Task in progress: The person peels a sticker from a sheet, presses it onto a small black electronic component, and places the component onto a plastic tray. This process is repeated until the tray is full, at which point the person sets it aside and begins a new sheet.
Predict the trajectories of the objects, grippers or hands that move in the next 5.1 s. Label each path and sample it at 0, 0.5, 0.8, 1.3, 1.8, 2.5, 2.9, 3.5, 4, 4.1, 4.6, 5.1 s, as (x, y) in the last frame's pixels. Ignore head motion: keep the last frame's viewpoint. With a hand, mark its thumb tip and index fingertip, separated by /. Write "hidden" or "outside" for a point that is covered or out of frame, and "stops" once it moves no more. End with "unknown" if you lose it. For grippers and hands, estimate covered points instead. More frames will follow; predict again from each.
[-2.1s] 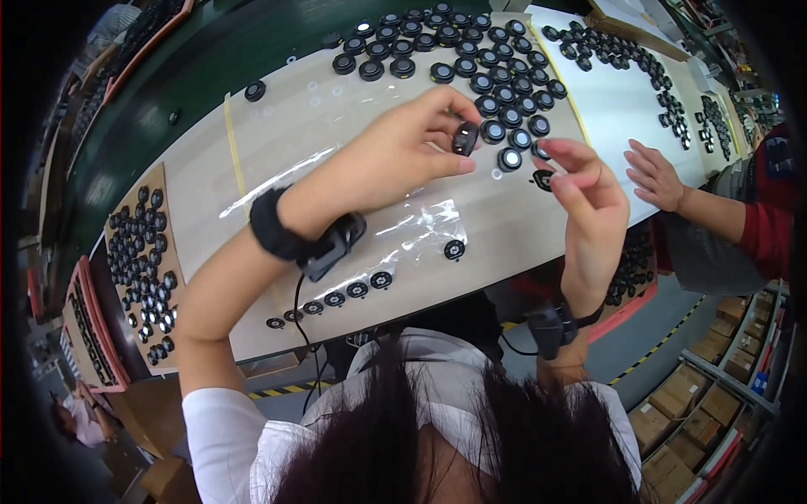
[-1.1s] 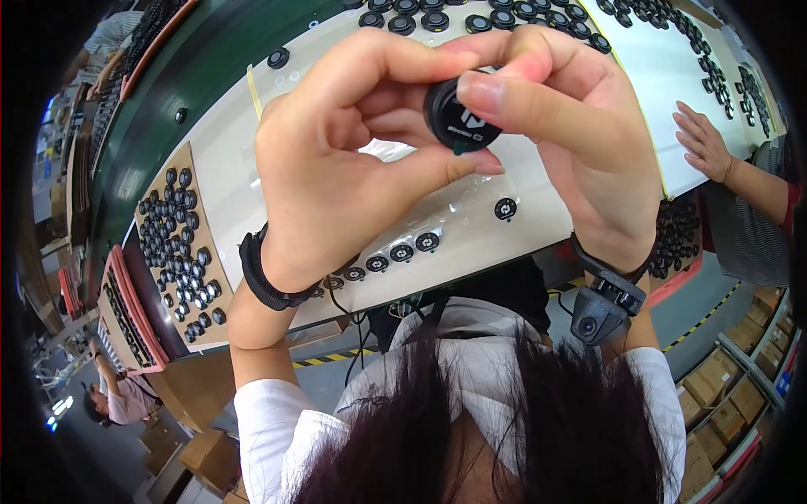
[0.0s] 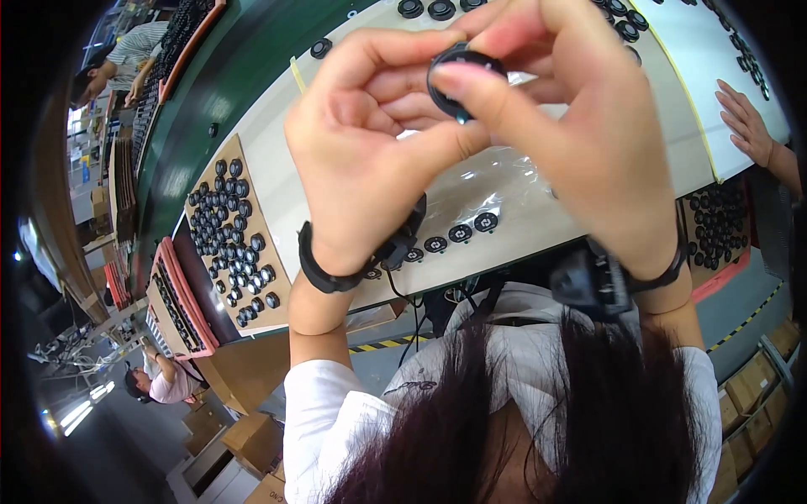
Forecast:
round black component: (465, 81) (245, 57) (238, 66) (211, 107) stops
round black component: (440, 9) (440, 9) (440, 9) (440, 9) (440, 9) (455, 12) (512, 49) (502, 62) (476, 107) (453, 77) (316, 59) (257, 62)
round black logo sticker: (468, 83) (245, 56) hidden hidden hidden hidden hidden hidden hidden hidden hidden hidden
round black logo sticker: (460, 233) (460, 233) (460, 233) (481, 225) (509, 247) (585, 118) (557, 67) (504, 74) (482, 115) (456, 80) hidden hidden
round black logo sticker: (485, 222) hidden hidden hidden hidden (596, 13) hidden hidden hidden hidden (557, 42) (568, 54)
left hand: (480, 121)/(431, 37) (262, 56)/(253, 41) (330, 78)/(310, 73) (419, 175)/(391, 131) (418, 156)/(401, 116) (463, 4)/outside (528, 91)/(500, 15) (495, 99)/(449, 23) (480, 131)/(453, 47) (429, 100)/(424, 46) (329, 29)/(312, 16) (406, 12)/(392, 0)
right hand: (440, 81)/(461, 48) (472, 215)/(468, 195) (469, 219)/(474, 211) (481, 223)/(456, 203) (520, 239)/(478, 163) (590, 124)/(596, 35) (597, 68)/outside (570, 86)/outside (533, 118)/(567, 19) (520, 85)/outside (572, 85)/(571, 50) (576, 90)/(580, 65)

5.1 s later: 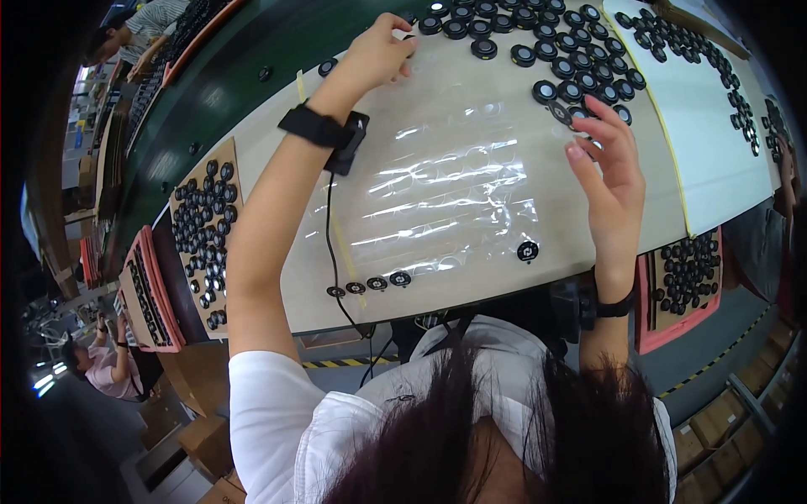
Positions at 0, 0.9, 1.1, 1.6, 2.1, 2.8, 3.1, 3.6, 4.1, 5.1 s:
round black component: (410, 42) (410, 199) (417, 195) (412, 203) (263, 160) (196, 147) stops
round black component: (328, 68) (328, 68) (328, 68) (328, 68) (328, 68) (328, 68) (328, 68) (328, 68) (328, 52) (379, 150)
round black logo sticker: (560, 113) (443, 168) (444, 162) (442, 161) hidden hidden hidden hidden hidden hidden
round black logo sticker: (377, 283) (377, 283) (377, 283) (377, 283) (377, 283) (377, 283) (377, 283) (373, 312) (453, 185) (392, 149)
round black logo sticker: (400, 278) (400, 278) (400, 278) (400, 278) (400, 278) (401, 275) (411, 247) (437, 177) (479, 70) hidden
left hand: (415, 47)/(403, 32) (441, 188)/(414, 112) (441, 186)/(410, 108) (435, 189)/(402, 112) (296, 62)/(291, 43) (367, 205)/(329, 173) (366, 207)/(329, 175) (366, 203)/(333, 176) (349, 52)/(340, 49) (386, 172)/(365, 102)
right hand: (562, 149)/(569, 125) (473, 166)/(486, 174) (484, 178)/(496, 180) (472, 201)/(486, 196) (424, 219)/(436, 205) (415, 267)/(417, 261) (394, 287)/(367, 256) (389, 299)/(345, 229) (469, 198)/(489, 96) (417, 128)/(444, 23)

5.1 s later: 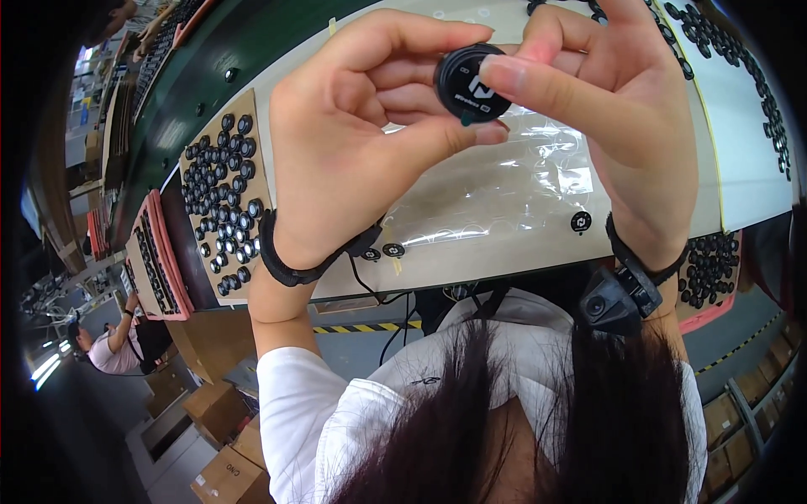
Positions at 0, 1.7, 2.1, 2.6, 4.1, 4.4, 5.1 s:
round black component: (472, 83) (185, 101) stops
round black component: hidden (569, 71) (571, 91) (568, 89) hidden hidden (233, 51)
round black logo sticker: (393, 249) (393, 249) (393, 249) (393, 249) (393, 249) (393, 244) (317, 192)
left hand: (471, 112)/(451, 30) (575, 111)/(585, 52) (586, 136)/(593, 41) (618, 122)/(581, 42) (368, 9)/outside (307, 25)/(292, 13) (376, 142)/(343, 116)
right hand: (512, 68)/outside (639, 91)/(649, 111) (636, 76)/(650, 112) (633, 86)/(654, 105) (467, 146)/(479, 127) (395, 237)/(397, 228) (378, 248)/(334, 211)

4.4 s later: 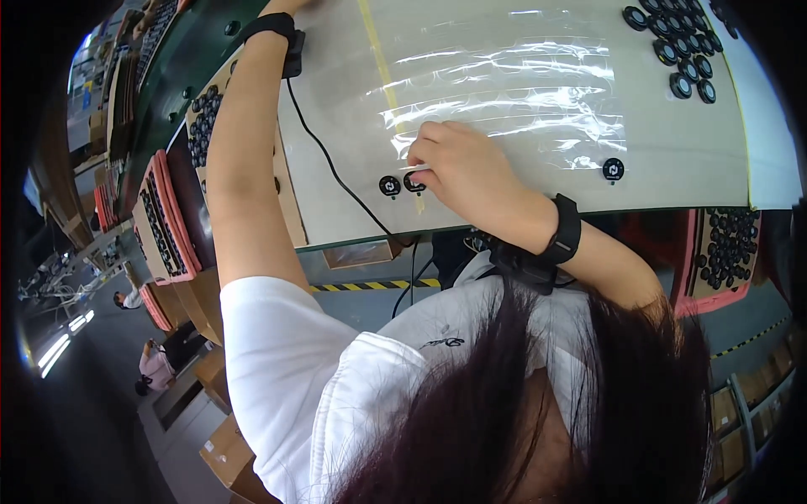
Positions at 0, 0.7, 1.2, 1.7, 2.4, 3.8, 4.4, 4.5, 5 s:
round black logo sticker: (390, 185) (383, 190) (484, 154) (648, 120) (700, 47) outside hidden hidden hidden
round black logo sticker: (415, 181) (332, 124) (470, 53) (677, 28) hidden hidden (675, 16) (671, 14) (662, 19)
left hand: outside (397, 76)/(361, 50) (419, 55)/(402, 24) outside (649, 16)/outside (641, 43)/outside outside outside outside
right hand: (417, 174)/(420, 164) (398, 186)/(350, 143) (474, 184)/(462, 14) (658, 125)/(680, 48) unknown

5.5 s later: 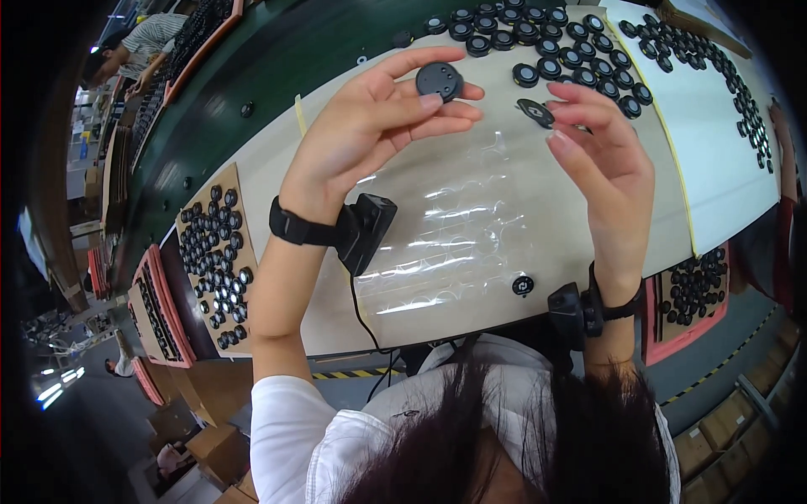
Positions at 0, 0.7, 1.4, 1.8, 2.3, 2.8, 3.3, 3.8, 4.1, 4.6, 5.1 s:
round black component: (438, 82) (464, 152) (463, 142) (467, 137) (375, 77) (221, 134) stops
round black component: (549, 115) (549, 115) (549, 115) (549, 115) (549, 115) (549, 115) (549, 115) (563, 136) (502, 182) (453, 201) (453, 189)
round black logo sticker: (535, 113) (477, 156) (475, 158) (474, 154) (381, 84) hidden hidden hidden hidden hidden hidden
round black logo sticker: (522, 285) (522, 285) (522, 285) (522, 285) (522, 285) (525, 282) (568, 316) (646, 228) (572, 239) (448, 353) (450, 284)
left hand: (437, 87)/(461, 66) (467, 177)/(432, 101) (467, 179)/(432, 103) (470, 169)/(439, 97) (389, 105)/(397, 70) (389, 121)/(400, 77) (487, 216)/(521, 163) (572, 129)/(573, 121) (517, 215)/(515, 143) (447, 247)/(410, 184) (453, 238)/(418, 173)
right hand: (551, 139)/(555, 110) (475, 134)/(485, 138) (480, 130)/(495, 147) (473, 137)/(488, 149) (524, 227)/(523, 198) (530, 276)/(535, 270) (575, 313)/(589, 304) (636, 217)/(652, 219) (573, 189)/(592, 204) (467, 241)/(491, 245) (458, 231)/(470, 229)

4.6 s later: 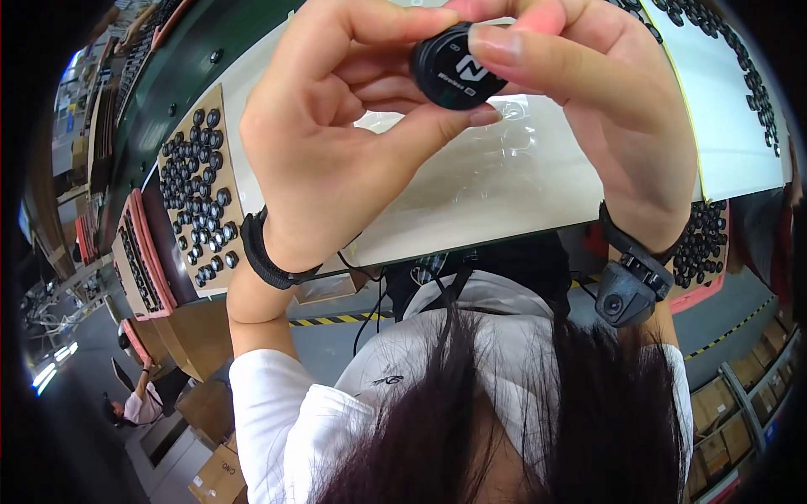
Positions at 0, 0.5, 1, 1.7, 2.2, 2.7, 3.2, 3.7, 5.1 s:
round black component: (454, 67) (453, 62) outside (238, 31) stops
round black logo sticker: (468, 68) (457, 67) outside hidden hidden hidden hidden hidden hidden
clear plastic sticker sheet: (454, 157) (454, 157) (454, 157) (410, 176) (404, 324) (422, 341) (296, 289) hidden hidden
left hand: (447, 103)/(406, 16) (455, 92)/(416, 7) (415, 16)/outside (431, 254)/(442, 214) (394, 353)/(373, 343) (386, 375)/(382, 349) (305, 336)/(307, 331) (287, 259)/(284, 261) (265, 346)/(281, 323)
right hand: (478, 27)/(508, 49) (465, 40)/(479, 56) (558, 90)/(602, 6) (622, 121)/(637, 82) (593, 119)/(591, 73) (458, 168)/(430, 130) (425, 153)/(395, 122) unknown

